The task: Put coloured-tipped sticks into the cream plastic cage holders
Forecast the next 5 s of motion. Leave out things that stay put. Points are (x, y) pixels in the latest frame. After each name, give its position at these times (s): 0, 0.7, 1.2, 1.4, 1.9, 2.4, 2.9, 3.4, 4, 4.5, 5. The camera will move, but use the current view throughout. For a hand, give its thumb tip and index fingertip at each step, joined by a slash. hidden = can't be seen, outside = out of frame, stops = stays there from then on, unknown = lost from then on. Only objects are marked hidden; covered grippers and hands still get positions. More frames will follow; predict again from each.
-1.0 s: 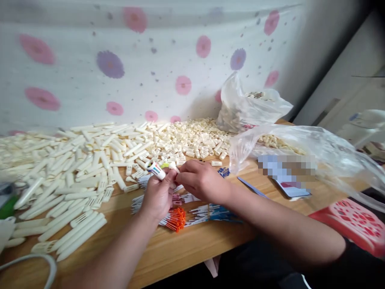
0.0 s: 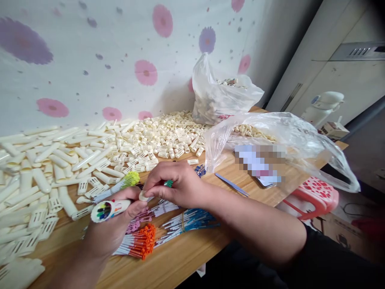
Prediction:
cream pen barrel filled with coloured sticks: (109, 210) (128, 211) (135, 211) (135, 207) (139, 205) (144, 204) (142, 204) (144, 197) (136, 198) (132, 195) (133, 199)
small cream end cap: (145, 196) (149, 194) (149, 195) (148, 194) (148, 194) (149, 195) (144, 195) (142, 187) (139, 188) (125, 207) (127, 208)
left hand: (142, 201)/(142, 200) (147, 198)/(144, 206) (148, 199)/(145, 207) (149, 198)/(145, 206) (149, 198)/(145, 207) (149, 199)/(146, 207) (145, 201)/(142, 207) (136, 196)/(138, 201) (139, 190)/(140, 191) (140, 193)/(146, 193) (143, 195)/(148, 197)
right hand: (143, 197)/(148, 197) (145, 191)/(155, 190) (146, 190)/(159, 192) (146, 193)/(155, 193) (148, 191)/(157, 191) (150, 187)/(158, 193) (149, 194)/(152, 196) (144, 184)/(150, 186) (140, 185)/(146, 187) (140, 210)/(127, 212) (139, 214)/(133, 213)

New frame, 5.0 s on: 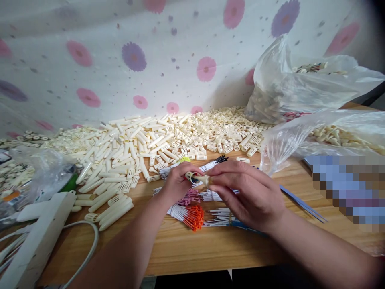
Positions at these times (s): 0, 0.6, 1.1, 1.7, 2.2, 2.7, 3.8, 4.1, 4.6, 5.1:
cream pen barrel filled with coloured sticks: (190, 177) (193, 179) (193, 180) (201, 172) (200, 171) (199, 173) (296, 65) hidden hidden hidden
small cream end cap: (203, 180) (197, 182) (199, 181) (209, 161) (204, 160) (204, 164) hidden hidden hidden hidden
left hand: (197, 176)/(202, 179) (198, 177)/(201, 181) (190, 179)/(193, 180) (212, 176)/(210, 176) (209, 177)/(208, 179) (207, 177)/(210, 173) unknown
right hand: (212, 188)/(209, 185) (206, 189)/(201, 188) (207, 183)/(207, 184) (207, 172)/(205, 159) (211, 170)/(202, 152) (207, 160)/(207, 163) (300, 52)/(308, 46) (295, 36)/(290, 34) (213, 140)/(214, 137) (238, 143)/(241, 147)

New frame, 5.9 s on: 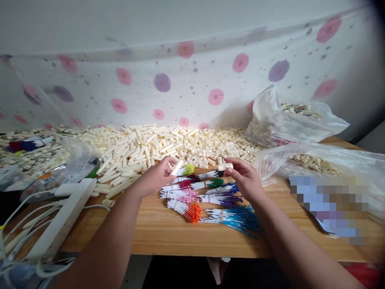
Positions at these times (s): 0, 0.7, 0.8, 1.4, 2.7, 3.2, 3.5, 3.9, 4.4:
cream pen barrel tube: (177, 168) (207, 179) (206, 179) (218, 195) (208, 179) (209, 182) (205, 179) (207, 182) (209, 186)
cream slotted cage holder: (226, 166) (220, 175) (220, 176) (231, 196) (215, 175) hidden hidden hidden hidden
left hand: (174, 176)/(178, 168) (208, 181)/(211, 176) (210, 182)/(212, 179) (225, 200)/(219, 198) (213, 180)/(212, 185) (211, 184)/(206, 187) (209, 181)/(204, 186) (209, 184)/(204, 188) (212, 189)/(205, 188)
right hand: (227, 168)/(226, 161) (221, 178)/(221, 175) (223, 180)/(220, 174) (233, 168)/(219, 155) (222, 177)/(218, 168) (215, 178)/(219, 177) (213, 171)/(213, 172) (215, 176)/(216, 177) (218, 184)/(221, 184)

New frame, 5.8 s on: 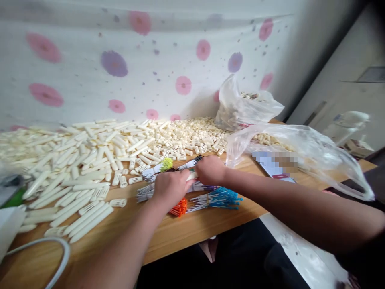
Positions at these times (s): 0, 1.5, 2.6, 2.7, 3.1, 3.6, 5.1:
cream pen barrel tube: (190, 177) (150, 157) (168, 162) (168, 162) (169, 165) (170, 172) (167, 162)
cream slotted cage holder: hidden (154, 147) (173, 152) (173, 152) (172, 154) (178, 172) (180, 158)
yellow-tipped stick: hidden hidden (178, 160) (178, 160) (180, 165) (191, 159) (190, 154)
left hand: (192, 180)/(183, 180) (154, 169)/(151, 164) (178, 165)/(177, 168) (178, 165)/(177, 168) (183, 170)/(182, 176) (182, 169)/(176, 177) (175, 162)/(171, 159)

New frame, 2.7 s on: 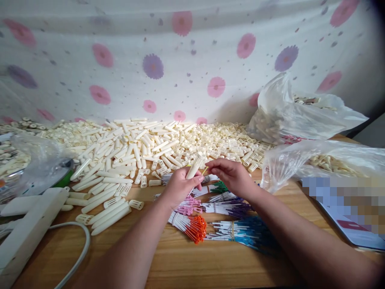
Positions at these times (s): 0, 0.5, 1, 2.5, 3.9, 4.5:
cream pen barrel tube: (192, 171) (194, 176) (194, 184) (192, 172) (174, 163) (183, 170)
cream slotted cage holder: (199, 161) (199, 164) (203, 187) (208, 170) (181, 157) (193, 165)
yellow-tipped stick: (204, 171) (208, 181) (233, 188) (223, 170) hidden hidden
left hand: (204, 176)/(202, 180) (210, 187)/(208, 192) (209, 184)/(199, 191) (201, 175)/(197, 170) (181, 168)/(180, 171) (180, 179)/(180, 179)
right hand: (211, 171)/(206, 167) (209, 178)/(206, 178) (264, 204)/(257, 207) (218, 170)/(218, 175) (197, 179)/(196, 183) (201, 173)/(201, 175)

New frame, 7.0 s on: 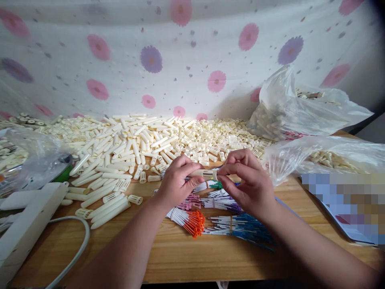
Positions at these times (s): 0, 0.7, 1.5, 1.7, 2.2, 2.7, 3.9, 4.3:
cream pen barrel tube: (196, 173) (192, 172) (195, 184) (196, 187) (196, 188) (197, 184) (173, 180) (173, 179)
cream slotted cage holder: (211, 174) (206, 169) (202, 184) (203, 187) (203, 190) (206, 189) (184, 176) (183, 174)
blue tweezers: hidden hidden (294, 206) hidden (268, 238) (267, 235) (287, 212) (287, 212)
left hand: (205, 179)/(204, 170) (203, 174)/(202, 171) (214, 191)/(203, 193) (216, 196)/(205, 198) (217, 197)/(201, 200) (210, 185)/(205, 190) (179, 193)/(173, 192) (176, 195)/(172, 193)
right hand: (221, 174)/(218, 177) (222, 169)/(217, 167) (302, 220)/(292, 209) (308, 234)/(318, 227) (228, 214)/(227, 215) (229, 213)/(231, 213) (203, 202)/(201, 206) (181, 199)/(183, 200)

